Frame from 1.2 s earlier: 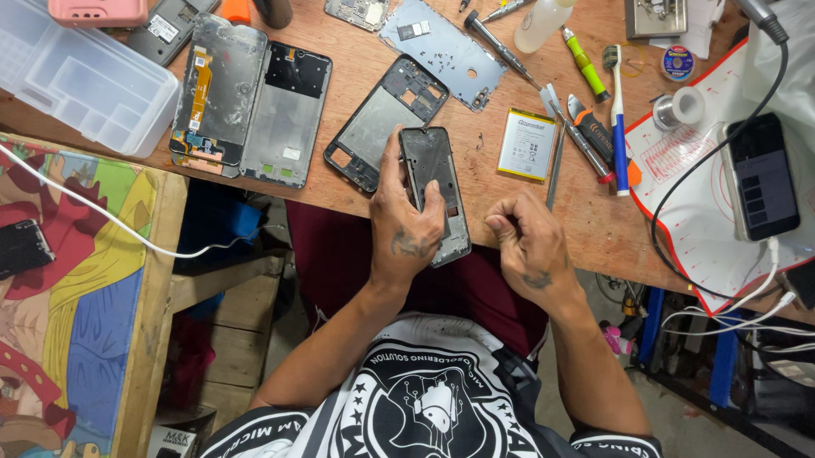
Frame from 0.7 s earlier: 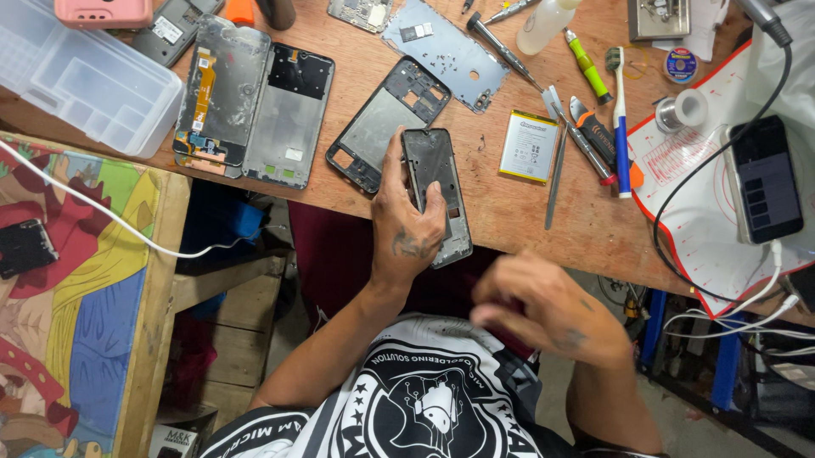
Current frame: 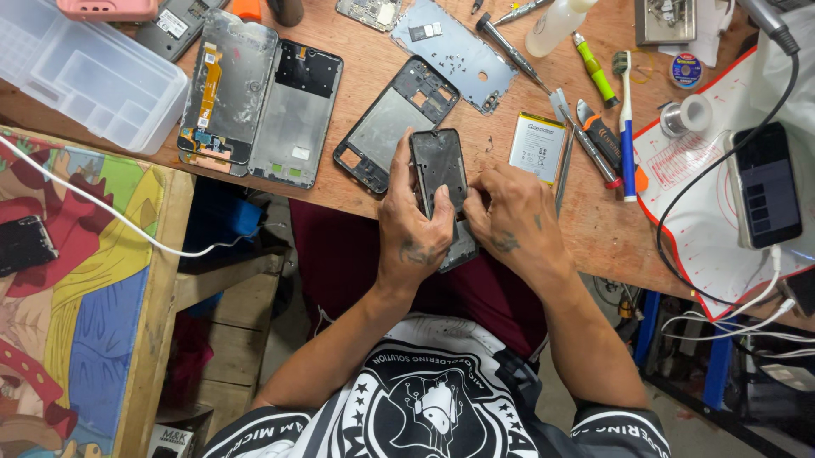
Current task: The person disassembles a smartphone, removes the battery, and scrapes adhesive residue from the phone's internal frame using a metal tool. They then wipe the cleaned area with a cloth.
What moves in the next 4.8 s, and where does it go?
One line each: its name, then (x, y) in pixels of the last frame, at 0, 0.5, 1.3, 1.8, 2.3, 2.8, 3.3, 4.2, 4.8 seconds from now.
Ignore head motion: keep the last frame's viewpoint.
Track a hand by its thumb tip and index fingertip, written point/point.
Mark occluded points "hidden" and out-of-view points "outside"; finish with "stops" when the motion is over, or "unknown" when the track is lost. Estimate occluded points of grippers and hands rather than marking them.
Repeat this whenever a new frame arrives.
black phone internal frame: (444, 197) (446, 199) (444, 199) (445, 199) (443, 198) (445, 194) (442, 183) (449, 169) (449, 170)
thin metal scraping tool: (563, 181) (563, 181) (563, 181) (563, 181) (563, 181) (571, 190) (530, 233) (527, 270) (516, 276)
right hand: (467, 192)/(475, 191) (468, 192)/(478, 188) (483, 204)/(490, 202) (499, 225)/(479, 191) (531, 232)/(533, 216) (571, 194)/(578, 181) (531, 220)/(540, 198) (524, 258)/(525, 244) (506, 254)/(519, 256)

